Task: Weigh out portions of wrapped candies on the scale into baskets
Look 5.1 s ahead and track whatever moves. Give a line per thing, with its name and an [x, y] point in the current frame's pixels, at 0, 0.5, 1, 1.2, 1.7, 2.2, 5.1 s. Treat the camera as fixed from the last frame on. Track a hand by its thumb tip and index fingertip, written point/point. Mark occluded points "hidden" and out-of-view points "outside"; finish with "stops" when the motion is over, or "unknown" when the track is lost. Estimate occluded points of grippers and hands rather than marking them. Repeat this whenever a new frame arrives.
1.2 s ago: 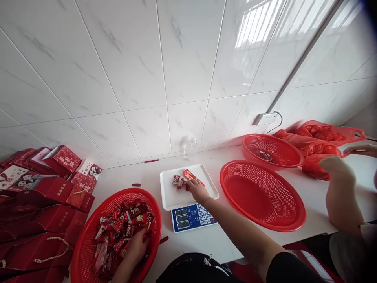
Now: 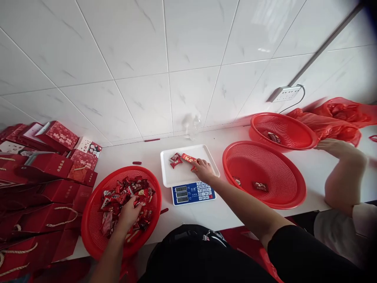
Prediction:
long red snack bar: [190, 159] [226, 153] [247, 171] stops
red and white wrapped candy: [175, 160] [175, 160] [175, 160] [173, 159] [201, 158] hidden hidden
left hand: [140, 202]/[140, 196] [143, 203]/[144, 198] [150, 215]/[153, 201] [151, 214]/[153, 201] [148, 203]/[148, 196] [306, 241]/[281, 205] unknown
right hand: [193, 169]/[191, 162] [226, 160]/[227, 156] [193, 166]/[193, 155] [175, 167]/[172, 157] [203, 162]/[198, 158] [220, 157]/[215, 147] unknown

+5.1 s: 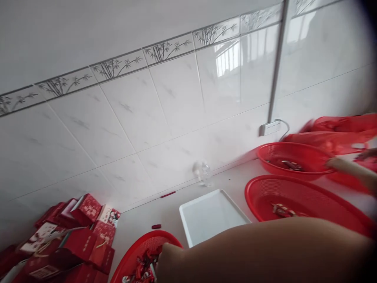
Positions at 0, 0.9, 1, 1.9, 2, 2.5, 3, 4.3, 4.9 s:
small red candy packet: hidden hidden hidden hidden hidden [215, 251] [196, 213] [199, 212] [199, 212]
dark candy with white lettering: hidden hidden hidden hidden hidden [216, 235] [214, 226] stops
red candy packet with lettering: hidden hidden hidden hidden hidden [219, 229] [219, 217] stops
red and gold candy packet: hidden hidden hidden hidden hidden hidden hidden [181, 260] [207, 230]

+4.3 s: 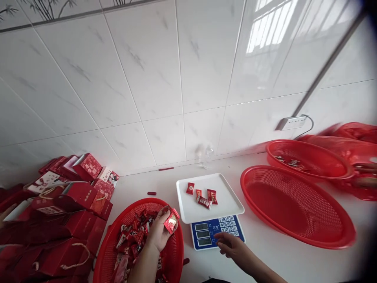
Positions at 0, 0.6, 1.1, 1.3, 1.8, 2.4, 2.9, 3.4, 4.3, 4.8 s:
red and gold candy packet: [171, 222] [200, 204] stops
small patterned red candy: hidden hidden hidden hidden [138, 225] [204, 192] [207, 190] [210, 188] [210, 188] hidden
left hand: [171, 212]/[168, 208] [204, 190]/[200, 189] [168, 244]/[171, 238] [146, 238]/[148, 226] [138, 229]/[140, 222] [206, 203]/[210, 200] [218, 198]/[209, 183] [193, 195]/[189, 186] [178, 263]/[175, 235] [184, 247]/[181, 231]
right hand: [216, 242]/[213, 240] [233, 253]/[228, 249] [228, 258]/[224, 254] [215, 253]/[211, 248] [218, 258]/[214, 253] [237, 267]/[228, 255] [254, 272]/[242, 257] [242, 259]/[231, 247] [214, 209]/[209, 197] [213, 204]/[205, 200]

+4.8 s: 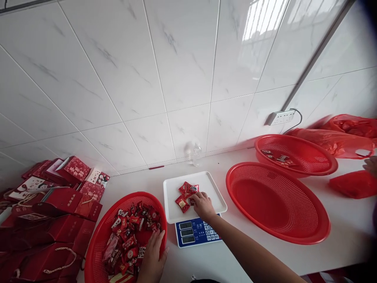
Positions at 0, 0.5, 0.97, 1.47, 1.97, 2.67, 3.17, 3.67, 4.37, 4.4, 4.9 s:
small red candy packet: [184, 188] [184, 188] [184, 188] [186, 187] [194, 185] [252, 180] stops
dark candy with white lettering: [191, 200] [199, 198] [224, 200] [256, 202] stops
red candy packet with lettering: [194, 189] [194, 189] [194, 189] [193, 188] [197, 188] [269, 204] stops
red and gold candy packet: [183, 204] [183, 204] [183, 204] [183, 204] [183, 204] [183, 204] [194, 192] [221, 203] [269, 224] stops
left hand: [165, 248]/[164, 233] [159, 247]/[163, 237] [156, 248]/[159, 237] [152, 241]/[155, 232] unknown
right hand: [196, 204]/[190, 200] [204, 200]/[197, 197] [236, 189]/[241, 180] [176, 199]/[177, 188] [190, 183]/[189, 183] [205, 196]/[205, 186] [198, 197]/[191, 193] [244, 210]/[242, 204] [206, 224]/[204, 221] [207, 225]/[205, 222] [208, 229]/[206, 227]

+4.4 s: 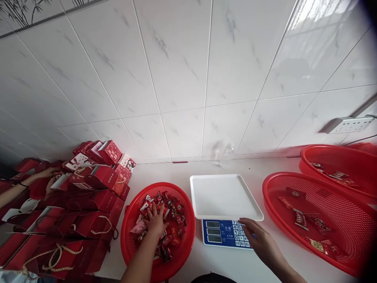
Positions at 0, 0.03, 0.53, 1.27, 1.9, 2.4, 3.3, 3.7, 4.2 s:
large red patterned snack packet: hidden hidden hidden hidden [166, 201] [212, 206] [222, 193] stops
small orange-red candy: hidden hidden hidden hidden hidden hidden [204, 210] [213, 195] [215, 193]
dark red candy packet: hidden hidden hidden hidden hidden hidden [197, 203] [203, 196] [203, 204]
tiny red candy: hidden hidden hidden hidden hidden [221, 217] [227, 217] [236, 213] [231, 206]
left hand: [165, 223]/[163, 206] [165, 224]/[165, 207] [177, 229]/[178, 206] [174, 224]/[181, 204] [170, 198]/[169, 197] unknown
right hand: [243, 227]/[238, 223] [244, 228]/[239, 224] [244, 232]/[240, 229] [240, 235]/[235, 232] [231, 233]/[227, 231] [222, 212]/[217, 211] [227, 216]/[226, 219] [238, 212]/[235, 215] [231, 205]/[229, 206]

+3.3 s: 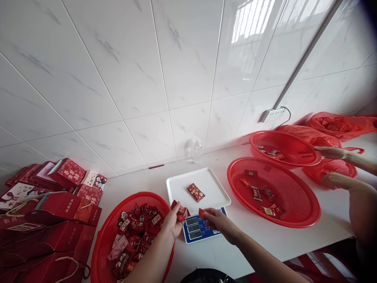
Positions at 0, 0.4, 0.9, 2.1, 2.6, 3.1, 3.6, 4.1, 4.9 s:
small orange-red candy: [181, 211] [189, 194] [190, 190] stops
dark red candy packet: [176, 207] [181, 197] [181, 206] [187, 198] stops
tiny red candy: [201, 212] [208, 207] [203, 201] hidden hidden hidden hidden hidden hidden
red candy with white label: hidden hidden hidden [153, 218] [153, 215] [196, 204] [201, 202] stops
left hand: [180, 201]/[179, 204] [184, 193]/[185, 194] [182, 203]/[182, 206] [155, 228]/[158, 218] [156, 219]/[155, 216] [192, 205]/[190, 191] [158, 212]/[154, 207] [160, 231]/[157, 223] [158, 217]/[155, 208]
right hand: [201, 212]/[201, 215] [209, 206]/[208, 208] [203, 200]/[202, 201] [198, 244]/[195, 240] [205, 242]/[202, 238] [214, 241]/[211, 236] [214, 237]/[210, 235] [200, 242]/[198, 239] [206, 243]/[204, 239]

